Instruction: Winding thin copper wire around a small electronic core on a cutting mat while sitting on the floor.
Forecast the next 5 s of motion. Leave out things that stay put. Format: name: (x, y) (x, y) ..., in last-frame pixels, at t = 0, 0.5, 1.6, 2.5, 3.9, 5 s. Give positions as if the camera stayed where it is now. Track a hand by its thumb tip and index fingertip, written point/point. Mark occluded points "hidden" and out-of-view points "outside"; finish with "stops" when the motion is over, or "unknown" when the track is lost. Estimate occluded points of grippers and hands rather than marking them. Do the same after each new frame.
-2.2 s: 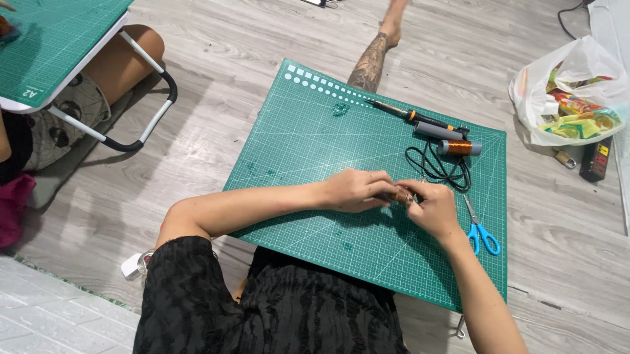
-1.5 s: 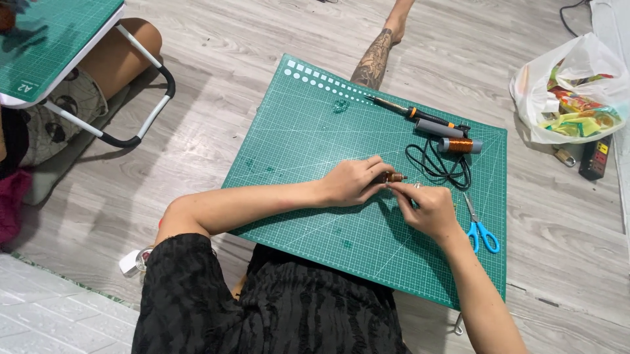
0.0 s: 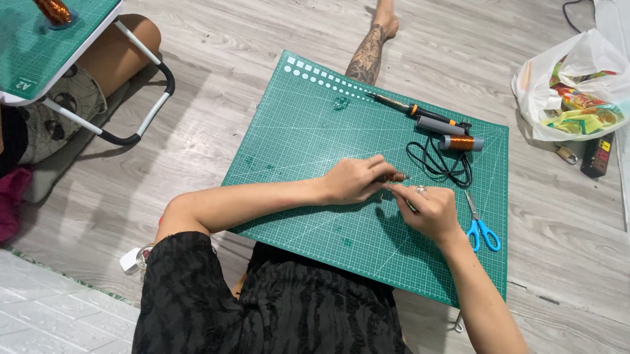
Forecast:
dark core wound with copper wire: (391, 178) (396, 189) (384, 190) (379, 155) (387, 195) (373, 149)
left hand: (387, 184)/(395, 172) (389, 198)/(390, 187) (387, 200)/(395, 179) (383, 161)/(380, 150) (388, 205)/(394, 190) (382, 152)/(379, 142)
right hand: (398, 187)/(394, 188) (404, 193)/(392, 184) (403, 177)/(438, 200) (405, 186)/(389, 184) (415, 181)/(413, 178) (411, 184)/(393, 179)

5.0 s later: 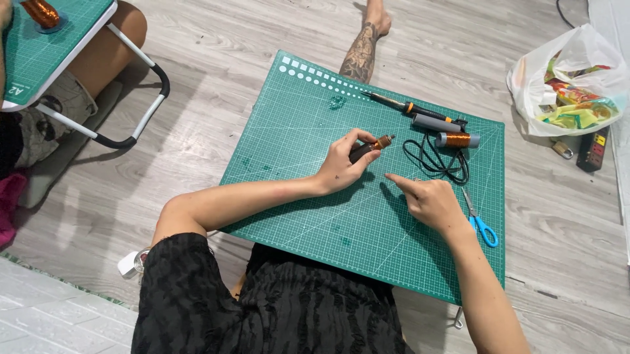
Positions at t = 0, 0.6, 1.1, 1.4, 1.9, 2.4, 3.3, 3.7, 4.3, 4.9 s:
dark core wound with copper wire: (369, 148) (384, 200) (385, 193) (379, 166) (376, 157) (376, 159) stops
left hand: (378, 151)/(376, 141) (384, 210)/(392, 193) (384, 201)/(391, 184) (385, 175)/(383, 165) (382, 162)/(379, 154) (382, 166)/(380, 157) stops
right hand: (408, 182)/(390, 178) (406, 177)/(397, 168) (402, 179)/(398, 176) (404, 177)/(396, 175) (403, 178)/(395, 172) (400, 182)/(394, 179) (398, 181)/(392, 181) (397, 181)/(391, 182) (398, 182)/(392, 183) (393, 178)/(388, 177)

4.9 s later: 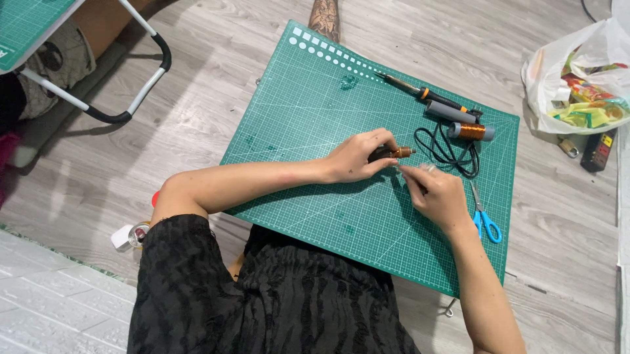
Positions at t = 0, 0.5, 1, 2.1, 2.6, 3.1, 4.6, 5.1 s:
dark core wound with copper wire: (389, 153) (391, 158) (391, 161) (394, 161) (394, 160) (391, 155) (399, 169) (396, 165)
left hand: (396, 161)/(393, 150) (396, 165)/(392, 155) (397, 167)/(394, 157) (398, 167)/(397, 158) (397, 169)/(396, 158) (396, 163)/(392, 153) (400, 179)/(404, 160) (401, 175)/(404, 157)

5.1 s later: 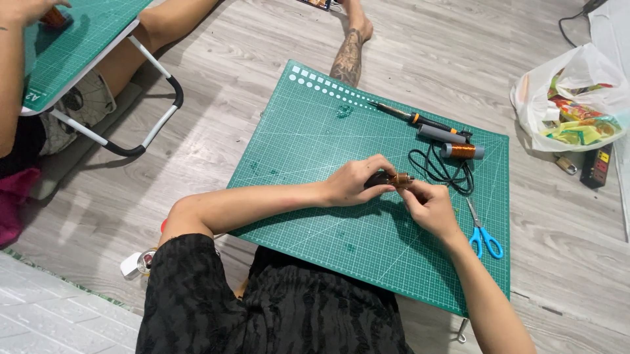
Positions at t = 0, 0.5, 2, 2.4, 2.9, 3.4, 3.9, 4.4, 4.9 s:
dark core wound with copper wire: (388, 180) (391, 202) (391, 183) (387, 173) (389, 189) (389, 183) (387, 180) (389, 195) (389, 179)
left hand: (393, 189)/(394, 172) (392, 209)/(394, 197) (392, 191)/(399, 179) (393, 183)/(394, 170) (392, 198)/(393, 189) (394, 192)/(398, 173) (393, 189)/(396, 176) (394, 202)/(394, 190) (393, 191)/(393, 174)
right hand: (403, 190)/(395, 191) (407, 184)/(408, 185) (402, 194)/(395, 192) (406, 190)/(397, 183) (406, 191)/(394, 185) (402, 191)/(400, 190) (403, 192)/(397, 195) (404, 190)/(405, 190) (405, 194)/(396, 192)

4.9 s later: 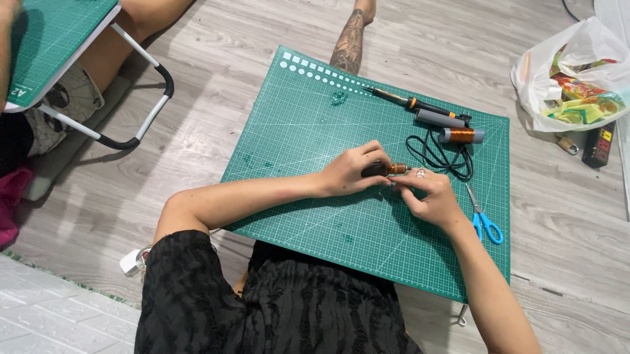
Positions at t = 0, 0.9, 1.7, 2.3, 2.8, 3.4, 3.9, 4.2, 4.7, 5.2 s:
dark core wound with copper wire: (385, 170) (387, 186) (388, 170) (393, 181) (393, 182) (377, 175) (386, 181) (390, 180) (392, 175) (394, 173)
left hand: (389, 182)/(389, 165) (389, 192)/(389, 179) (386, 171)/(383, 163) (391, 188)/(393, 173) (390, 185)/(394, 176) (384, 180)/(387, 174) (389, 191)/(392, 173) (386, 187)/(390, 168) (380, 179)/(384, 164) (378, 177)/(388, 161)
right hand: (402, 185)/(393, 183) (400, 184)/(403, 184) (392, 181)/(387, 175) (393, 185)/(389, 183) (404, 177)/(401, 167) (396, 180)/(385, 175) (390, 185)/(393, 176) (391, 185)/(397, 174) (391, 181)/(401, 171) (390, 177)/(400, 169)

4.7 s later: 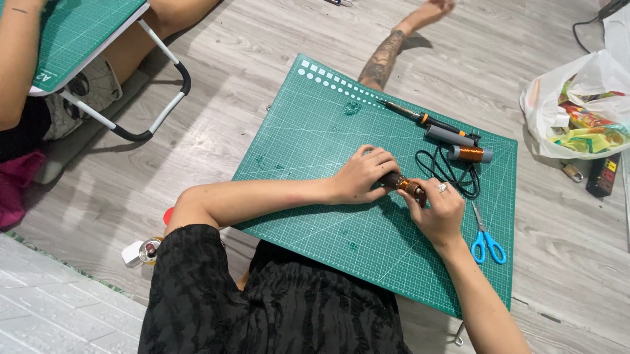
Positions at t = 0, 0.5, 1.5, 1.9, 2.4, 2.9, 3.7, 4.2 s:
dark core wound with copper wire: (403, 184) (404, 181) (406, 184) (408, 185) (406, 184) (403, 181) (401, 179) (391, 169)
left hand: (390, 186)/(395, 172) (387, 185)/(399, 170) (398, 191)/(416, 171) (396, 193)/(411, 173) (398, 195)/(406, 175) (397, 193)/(403, 173) (397, 188)/(400, 174) (393, 155)/(399, 161)
right hand: (401, 189)/(411, 180) (400, 185)/(410, 178) (406, 187)/(415, 183) (413, 192)/(416, 186) (412, 189)/(413, 184) (409, 187)/(409, 182) (415, 190)/(413, 191) (415, 186)/(409, 190)

